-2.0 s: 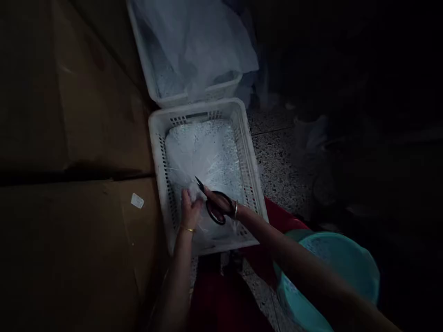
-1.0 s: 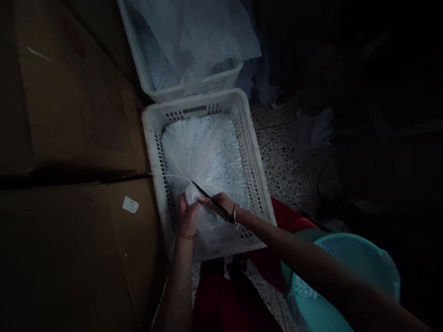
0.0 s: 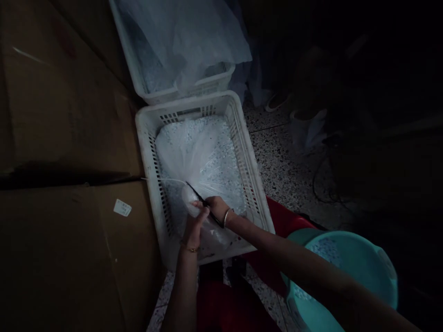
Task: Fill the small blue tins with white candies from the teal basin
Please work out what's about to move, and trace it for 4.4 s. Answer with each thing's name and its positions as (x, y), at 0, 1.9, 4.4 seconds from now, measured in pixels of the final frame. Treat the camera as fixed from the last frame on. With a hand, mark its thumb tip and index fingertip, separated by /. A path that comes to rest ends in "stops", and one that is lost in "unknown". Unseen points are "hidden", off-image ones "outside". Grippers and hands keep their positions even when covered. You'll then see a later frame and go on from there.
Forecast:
white zip tie: (168, 180) outside hidden
full plastic bag of white candies: (195, 168) outside hidden
left hand: (203, 207)/(203, 206) outside unknown

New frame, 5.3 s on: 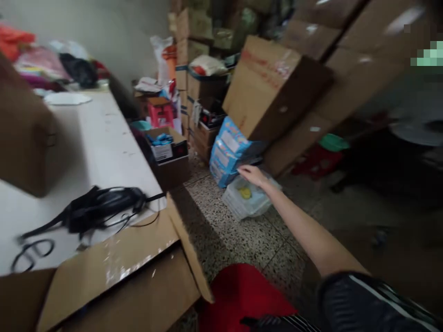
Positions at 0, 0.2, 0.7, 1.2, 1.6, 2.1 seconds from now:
clear plastic liner bag with a few candies: (251, 197) (251, 197) (251, 197) (251, 197) (251, 197) (252, 186)
right hand: (238, 171)/(238, 174) (304, 206)/(306, 212) (286, 200)/(288, 203) (275, 194)/(273, 199) (276, 194)/(274, 198) (280, 189)/(279, 193)

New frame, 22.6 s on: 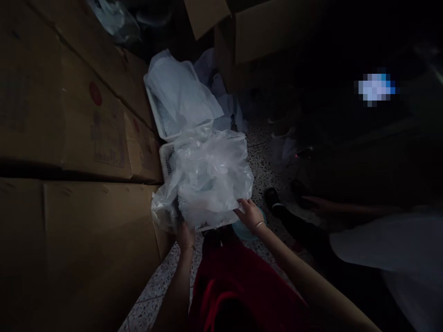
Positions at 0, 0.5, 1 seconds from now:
clear plastic liner bag with a few candies: (206, 180) (202, 185) (196, 190)
left hand: (195, 228)/(190, 223) (179, 237)/(180, 244) (151, 247)/(152, 253)
right hand: (237, 208)/(236, 202) (233, 201)/(232, 203) (224, 175)/(226, 178)

